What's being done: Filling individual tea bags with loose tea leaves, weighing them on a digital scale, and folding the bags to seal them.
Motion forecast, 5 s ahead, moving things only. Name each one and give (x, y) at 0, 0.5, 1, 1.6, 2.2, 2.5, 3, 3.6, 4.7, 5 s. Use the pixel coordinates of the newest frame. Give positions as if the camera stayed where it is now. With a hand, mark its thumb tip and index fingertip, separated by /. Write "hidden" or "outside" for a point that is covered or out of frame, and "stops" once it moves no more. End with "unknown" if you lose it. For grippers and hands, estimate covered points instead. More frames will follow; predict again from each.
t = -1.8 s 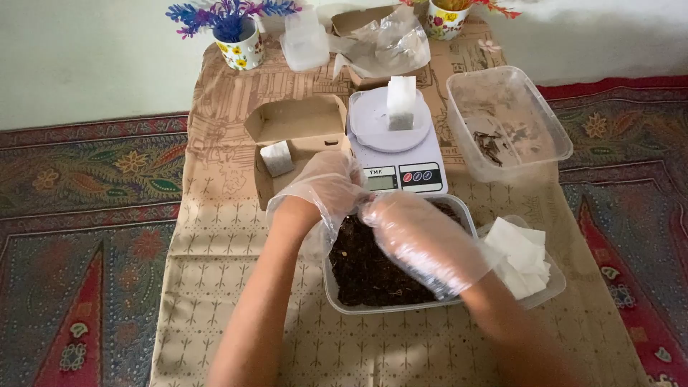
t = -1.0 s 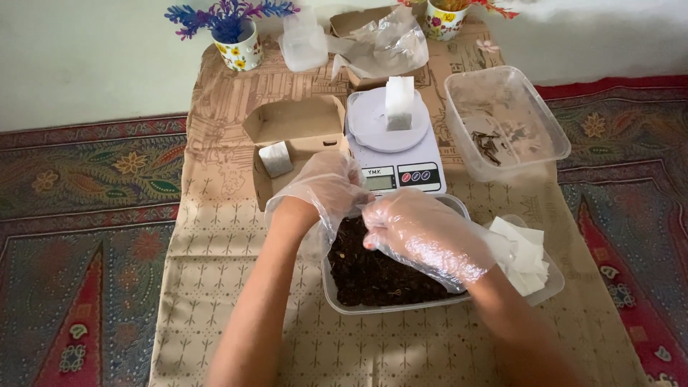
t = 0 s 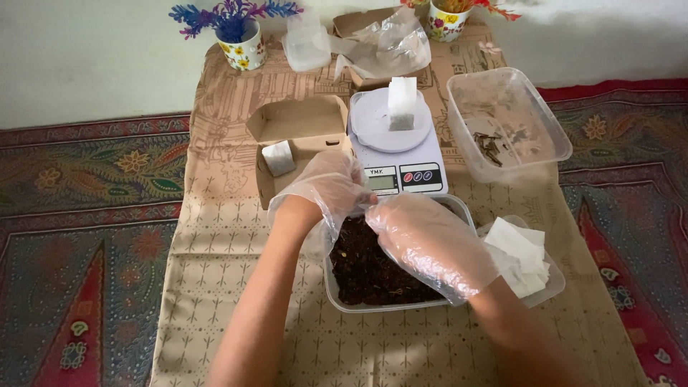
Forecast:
right hand: (380, 234)/(382, 234) (384, 251)/(385, 252) (398, 231)/(401, 244) (523, 117)/(509, 131) (370, 233)/(366, 236) (404, 223)/(405, 228) (378, 256)/(377, 251) (386, 234)/(386, 240) (368, 248)/(368, 251) (369, 253)/(371, 257)

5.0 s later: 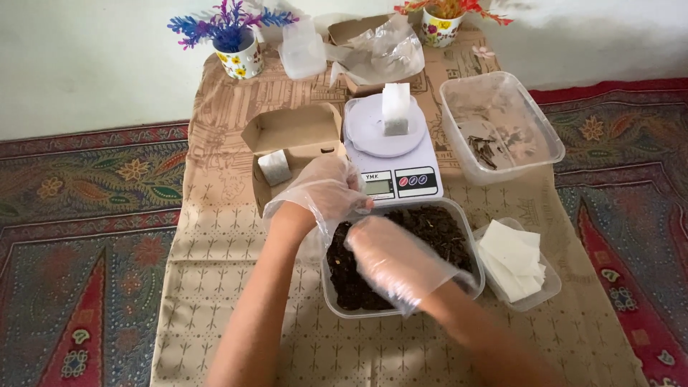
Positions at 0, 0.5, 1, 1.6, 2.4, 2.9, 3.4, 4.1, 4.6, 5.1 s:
left hand: (369, 204)/(354, 205) (368, 203)/(355, 207) (369, 207)/(349, 206) (373, 211)/(356, 207) (364, 205)/(354, 207) (363, 212)/(346, 209) (355, 211)/(352, 215) (366, 215)/(349, 213) stops
right hand: (366, 257)/(368, 261) (429, 177)/(421, 182) (517, 122)/(504, 116) (366, 227)/(371, 166) (367, 238)/(361, 239) (330, 196)/(332, 194) (347, 229)/(342, 224) (348, 212)/(349, 214) (336, 240)/(343, 240) (331, 236)/(338, 239)

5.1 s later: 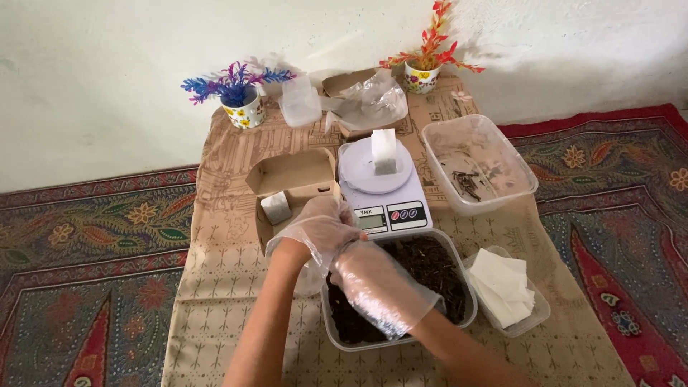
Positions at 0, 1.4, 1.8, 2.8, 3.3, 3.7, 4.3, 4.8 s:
left hand: (363, 240)/(350, 242) (360, 238)/(350, 240) (361, 234)/(352, 240) (367, 240)/(345, 235) (366, 239)/(345, 236) (367, 239)/(352, 237) (365, 239)/(353, 239) (400, 223)/(409, 228)
right hand: (333, 266)/(339, 269) (359, 269)/(347, 275) (358, 263)/(357, 263) (358, 293)/(359, 299) (360, 298)/(342, 306) (379, 276)/(375, 290) (395, 257)/(395, 268) (459, 150)/(407, 148)

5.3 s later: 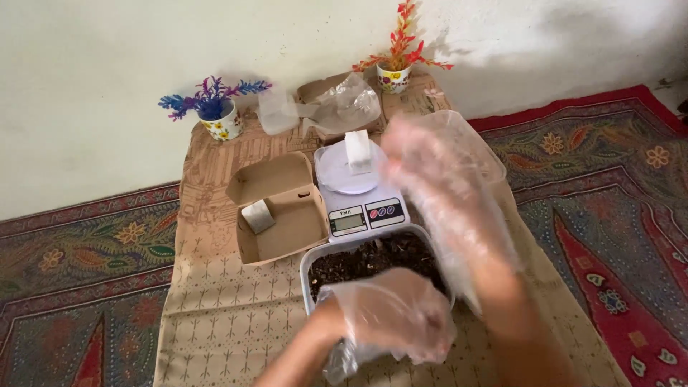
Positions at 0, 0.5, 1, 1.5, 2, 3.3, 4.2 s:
empty white tea bag: (472, 259) (472, 259) (485, 260) (478, 246) (371, 204) (364, 208) (330, 202)
left hand: (430, 336)/(434, 347) (409, 245)/(383, 262) (462, 263)/(469, 253) (459, 243)/(460, 247) (368, 187)/(371, 201) (327, 179)/(332, 175) (305, 197)/(313, 167)
right hand: (397, 165)/(394, 135) (442, 228)/(417, 206) (479, 187)/(467, 161) (491, 186)/(472, 157) (406, 218)/(401, 209) (358, 227)/(384, 239) (327, 221)/(322, 211)

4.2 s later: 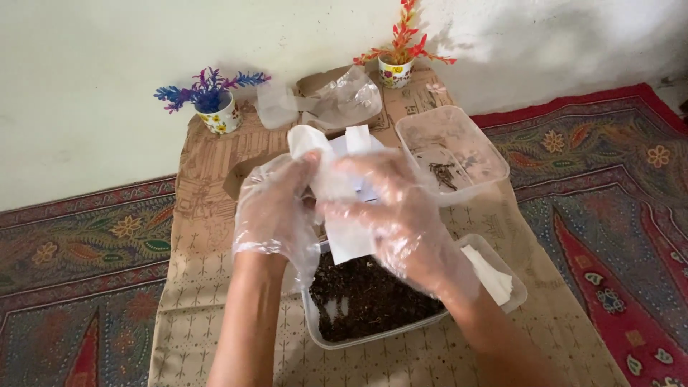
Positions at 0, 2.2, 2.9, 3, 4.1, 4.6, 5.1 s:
empty white tea bag: (335, 199) (366, 159) (360, 165) (359, 167) (350, 179) (364, 204) (367, 179)
left hand: (309, 193)/(317, 162) (363, 176)/(353, 153) (365, 171)/(353, 170) (362, 169)/(349, 172) (337, 184)/(336, 179) (361, 182)/(363, 181) (376, 189)/(373, 178)
right hand: (333, 218)/(329, 208) (431, 191)/(386, 161) (389, 179)/(364, 171) (376, 185)/(372, 168) (366, 216)/(361, 157) (380, 190)/(373, 181) (385, 184)/(381, 172)

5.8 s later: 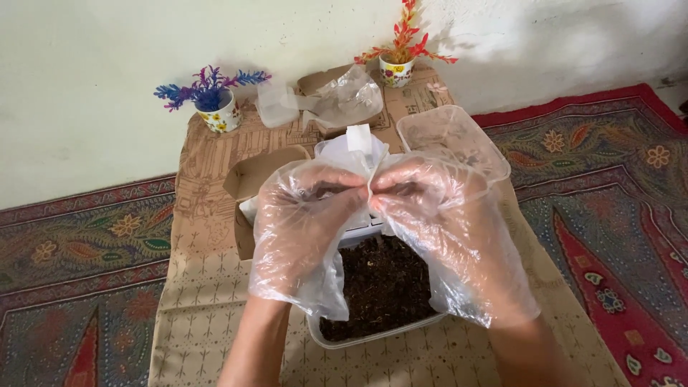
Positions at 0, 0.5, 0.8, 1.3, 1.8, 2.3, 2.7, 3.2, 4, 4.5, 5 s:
empty white tea bag: (372, 183) (377, 177) (378, 175) (375, 178) (375, 180) (375, 176) (377, 175) (388, 172) (364, 175) (375, 178) (387, 175)
left hand: (373, 192)/(367, 187) (376, 198)/(373, 186) (380, 201)/(373, 191) (372, 196)/(369, 197) (364, 197)/(370, 196) (372, 197)/(371, 191) (379, 198)/(376, 191) (364, 196)/(361, 186) (361, 182)/(356, 162) (378, 183)/(375, 168) (382, 182)/(380, 177)
right hand: (372, 206)/(371, 191) (381, 201)/(379, 184) (375, 204)/(379, 185) (381, 200)/(375, 193) (382, 207)/(378, 192) (372, 206)/(378, 191) (386, 196)/(381, 190) (406, 183)/(403, 175) (399, 193)/(401, 174) (391, 186)/(398, 180) (401, 184)/(405, 170)

